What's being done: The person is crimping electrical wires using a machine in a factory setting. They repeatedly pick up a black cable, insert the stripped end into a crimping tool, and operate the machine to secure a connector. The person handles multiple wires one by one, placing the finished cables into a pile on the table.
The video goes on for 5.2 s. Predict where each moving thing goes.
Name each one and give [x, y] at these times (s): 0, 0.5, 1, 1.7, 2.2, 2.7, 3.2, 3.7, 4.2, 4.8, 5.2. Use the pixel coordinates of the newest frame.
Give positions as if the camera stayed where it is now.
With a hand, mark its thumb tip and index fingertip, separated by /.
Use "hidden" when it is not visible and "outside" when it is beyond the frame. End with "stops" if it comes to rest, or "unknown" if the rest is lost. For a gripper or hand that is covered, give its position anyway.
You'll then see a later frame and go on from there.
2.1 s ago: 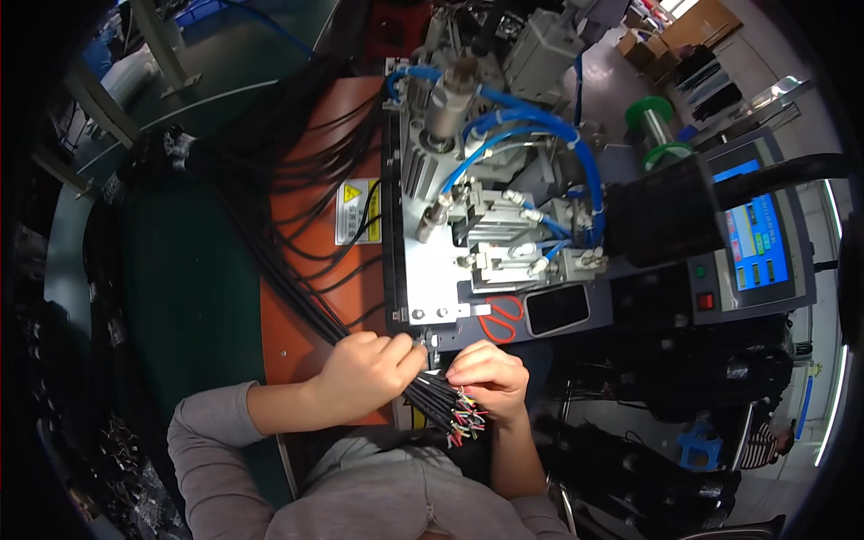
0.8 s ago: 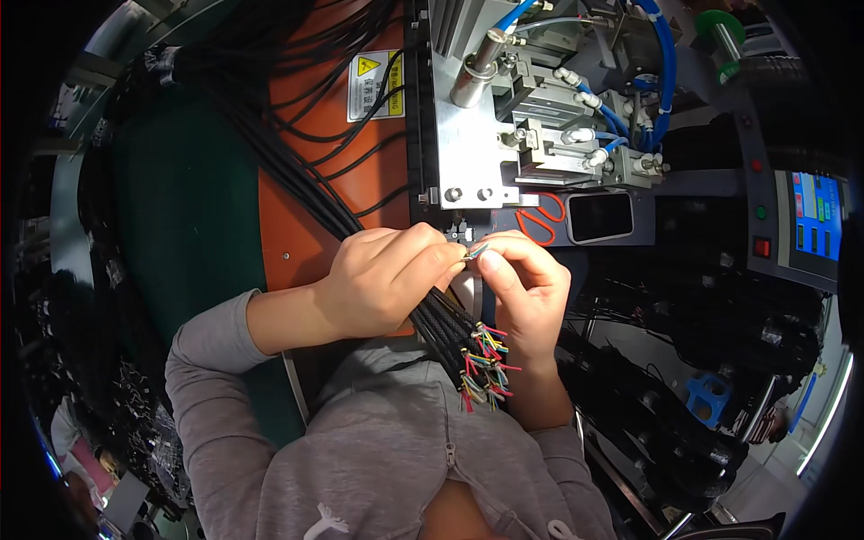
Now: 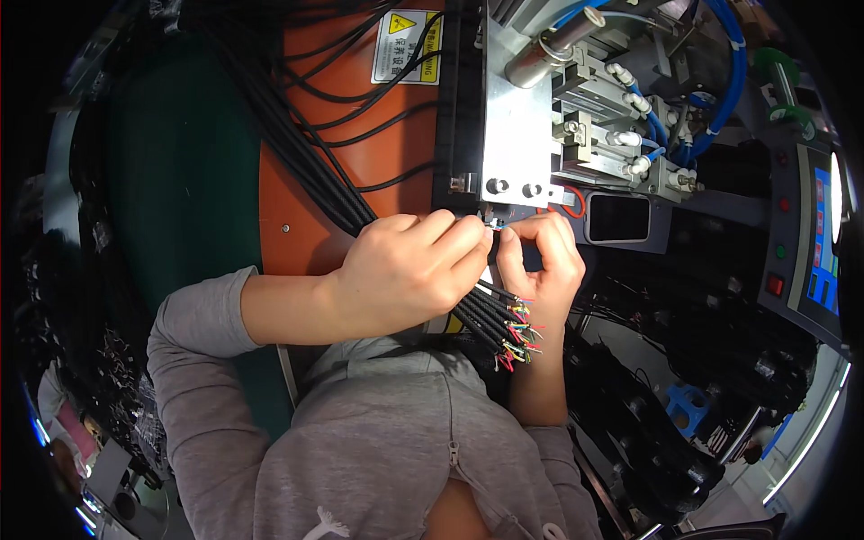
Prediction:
bundle of black cables: [319, 178] [321, 173] [314, 174] [318, 161] [314, 162] [313, 164] [313, 170] [310, 181] [314, 171] [302, 166] [307, 156]
black cable: hidden hidden hidden [505, 260] [499, 248] [497, 241] [502, 239] [492, 224] [492, 217] hidden hidden
left hand: [460, 260]/[486, 230] [467, 243]/[487, 226] [441, 247]/[465, 223] [475, 270]/[482, 252] [468, 268]/[476, 250] [455, 258]/[483, 237] [456, 258]/[494, 243] [454, 251]/[484, 226] [462, 242]/[490, 225] [437, 243]/[457, 219] [464, 286]/[490, 251]
right hand: [506, 231]/[512, 236] [505, 225]/[510, 222] [500, 223]/[507, 223] [508, 265]/[534, 248] [496, 248]/[519, 251] [502, 239]/[521, 245] [515, 245]/[520, 243] [503, 226]/[508, 231] [495, 220]/[495, 218] [490, 283]/[500, 262] [485, 269]/[512, 263]

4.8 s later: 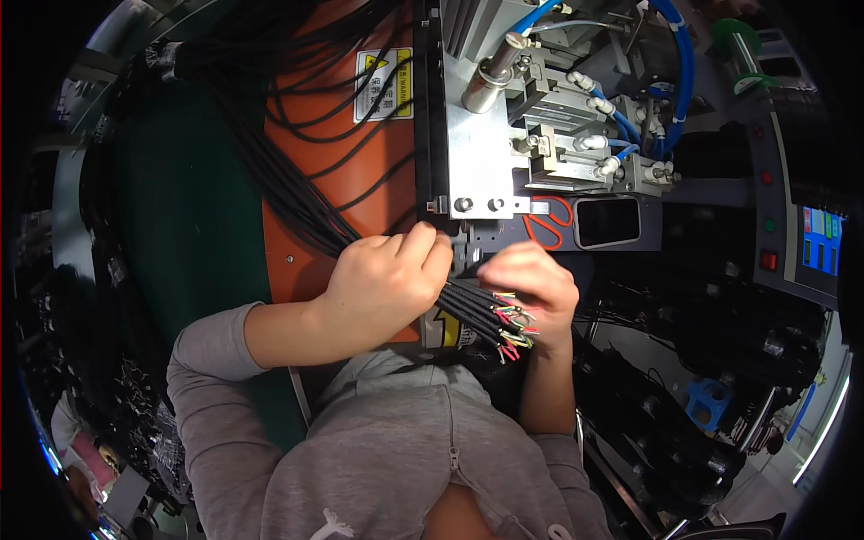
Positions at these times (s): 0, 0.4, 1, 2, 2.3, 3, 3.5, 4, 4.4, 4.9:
bundle of black cables: [300, 202] [302, 194] [300, 199] [306, 214] [307, 208] [302, 203] [294, 184] [300, 206] [303, 216] [306, 225]
black cable: hidden [483, 273] [482, 261] [476, 242] [475, 240] hidden hidden hidden hidden hidden
black cable: hidden hidden hidden hidden hidden hidden [492, 263] [479, 257] [488, 257] [478, 242]
left hand: [428, 263]/[443, 239] [453, 299]/[473, 265] [461, 280]/[460, 264] [447, 267]/[468, 246] [447, 263]/[467, 241] [433, 269]/[429, 261] [461, 296]/[477, 262] [453, 279]/[449, 268] [443, 282]/[474, 254] [443, 274]/[472, 243]
right hand: [480, 295]/[485, 274] [471, 282]/[495, 273] [480, 267]/[499, 261] [490, 239]/[493, 243] [485, 238]/[485, 241] [498, 274]/[509, 263] [484, 267]/[509, 258] [487, 256]/[502, 253] [497, 263]/[502, 260] [489, 240]/[494, 244]

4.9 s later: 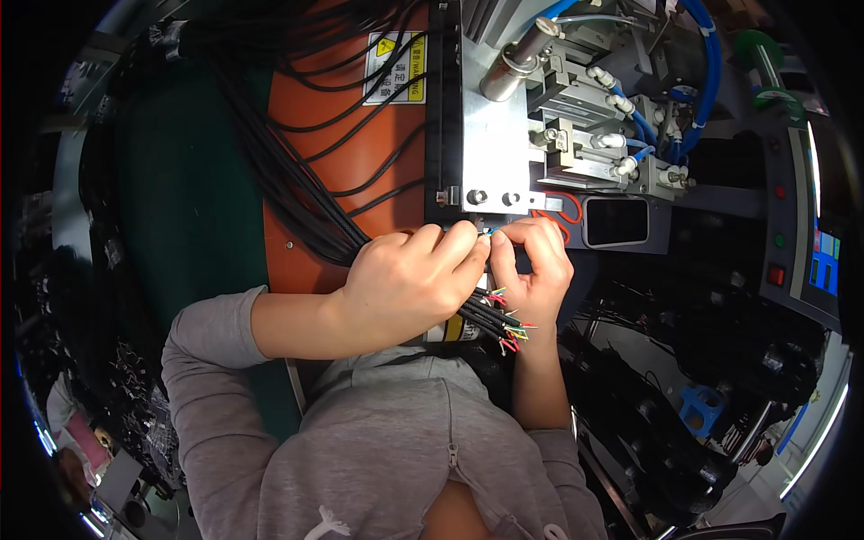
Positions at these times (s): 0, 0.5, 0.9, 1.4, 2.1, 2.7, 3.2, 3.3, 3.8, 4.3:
bundle of black cables: [308, 209] [304, 206] [307, 201] [298, 189] [301, 187] [306, 192] stops
black cable: hidden hidden hidden hidden [492, 261] [487, 255] [487, 234] stops
left hand: [449, 266]/[481, 236] [450, 257]/[479, 235] [453, 255]/[474, 235] [431, 255]/[448, 230] [463, 273]/[468, 258] [450, 272]/[462, 258] [458, 263]/[481, 237] stops
right hand: [498, 234]/[503, 238] [497, 231]/[503, 238] [492, 230]/[497, 234] [483, 274]/[490, 255] [486, 265]/[506, 252] [494, 266]/[504, 259] [497, 241]/[503, 243] [499, 235]/[503, 242] [494, 229]/[498, 237] [497, 236]/[501, 237]

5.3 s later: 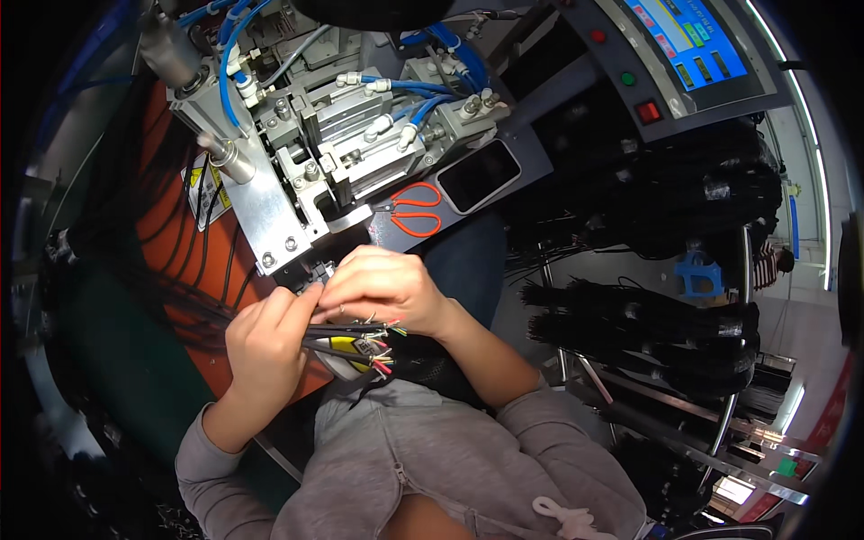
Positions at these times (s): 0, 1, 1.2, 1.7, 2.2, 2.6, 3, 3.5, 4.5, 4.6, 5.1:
bundle of black cables: [192, 308] [190, 313] [190, 310] [204, 320] [201, 316] [201, 311] [191, 306] [192, 307] [203, 314] [204, 311] [193, 301]
black cable: [320, 294] [328, 283] [341, 285] [337, 275] [338, 273] [331, 275] hidden hidden hidden hidden hidden
black cable: hidden hidden hidden hidden hidden hidden [356, 286] [342, 291] [337, 272] [339, 272] [331, 266]
left hand: [315, 314]/[312, 284] [318, 311]/[316, 293] [320, 317]/[324, 289] [322, 318]/[333, 278] [323, 311]/[329, 277] [310, 314]/[306, 297] [339, 325]/[330, 283] [335, 315]/[324, 301] [326, 312]/[332, 278] [326, 308]/[330, 278] [318, 302]/[322, 277]
right hand: [336, 316]/[330, 301] [336, 279]/[342, 270] [358, 290]/[366, 285] [352, 264]/[357, 265] [354, 263]/[358, 264] [356, 258]/[361, 257] [363, 298]/[367, 275] [340, 290]/[348, 270] [351, 266]/[353, 265] [353, 262]/[355, 263] [346, 261]/[344, 255]

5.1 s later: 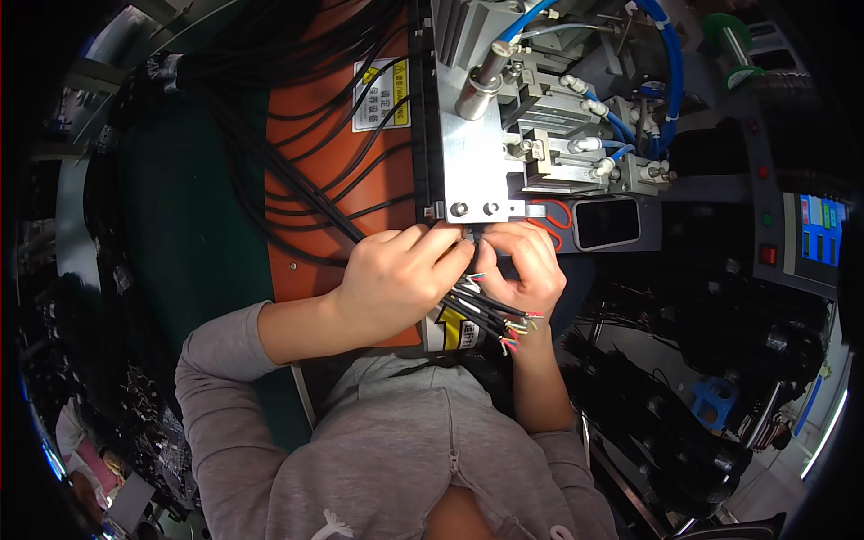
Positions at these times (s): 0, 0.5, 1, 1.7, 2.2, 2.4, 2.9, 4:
bundle of black cables: [308, 194] [313, 195] [308, 190] [308, 189] [318, 198] [318, 197] [319, 205] [319, 208]
black cable: [474, 238] [462, 251] hidden hidden hidden hidden hidden hidden
black cable: hidden hidden [485, 272] [483, 262] [488, 282] [490, 291] [476, 244] [465, 246]
left hand: [445, 264]/[463, 244] [430, 277]/[448, 253] [463, 286]/[471, 268] [464, 274]/[467, 262] [461, 289]/[475, 269] [457, 294]/[478, 271] [444, 277]/[472, 251] [426, 275]/[445, 248]
right hand: [486, 241]/[491, 235] [459, 284]/[468, 268] [488, 282]/[482, 271] [486, 269]/[496, 257] [492, 284]/[500, 270] [495, 292]/[505, 282] [491, 244]/[496, 248] [489, 241]/[490, 241]

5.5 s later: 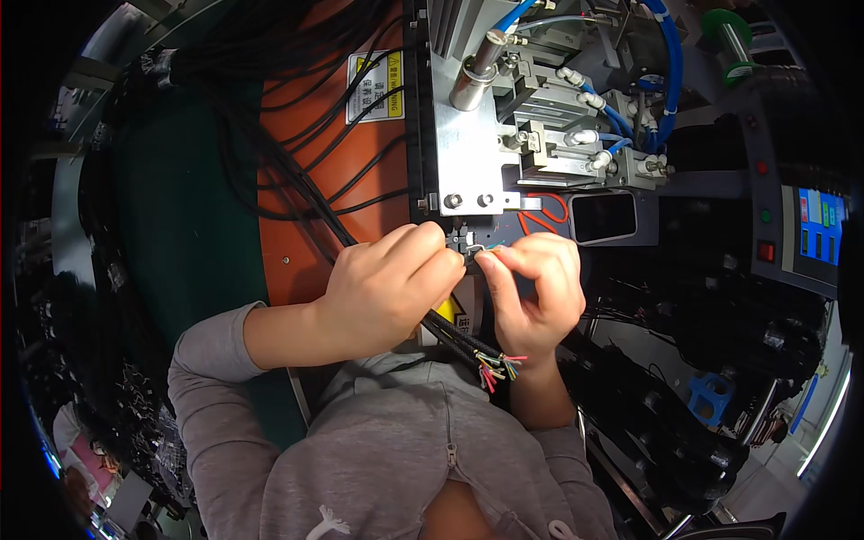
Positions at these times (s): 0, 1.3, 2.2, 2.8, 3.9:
bundle of black cables: [305, 192] [323, 178] [297, 175] [298, 186] [313, 199]
black cable: [470, 252] [487, 227] hidden hidden hidden
black cable: hidden hidden [496, 255] [477, 254] [482, 254]
left hand: [444, 272]/[450, 258] [457, 259]/[470, 240] [464, 274]/[486, 244] [461, 272]/[458, 261] [441, 279]/[476, 258]
right hand: [476, 251]/[497, 251] [495, 234]/[497, 227] [499, 262]/[514, 257] [474, 260]/[489, 243] [489, 258]/[505, 255]

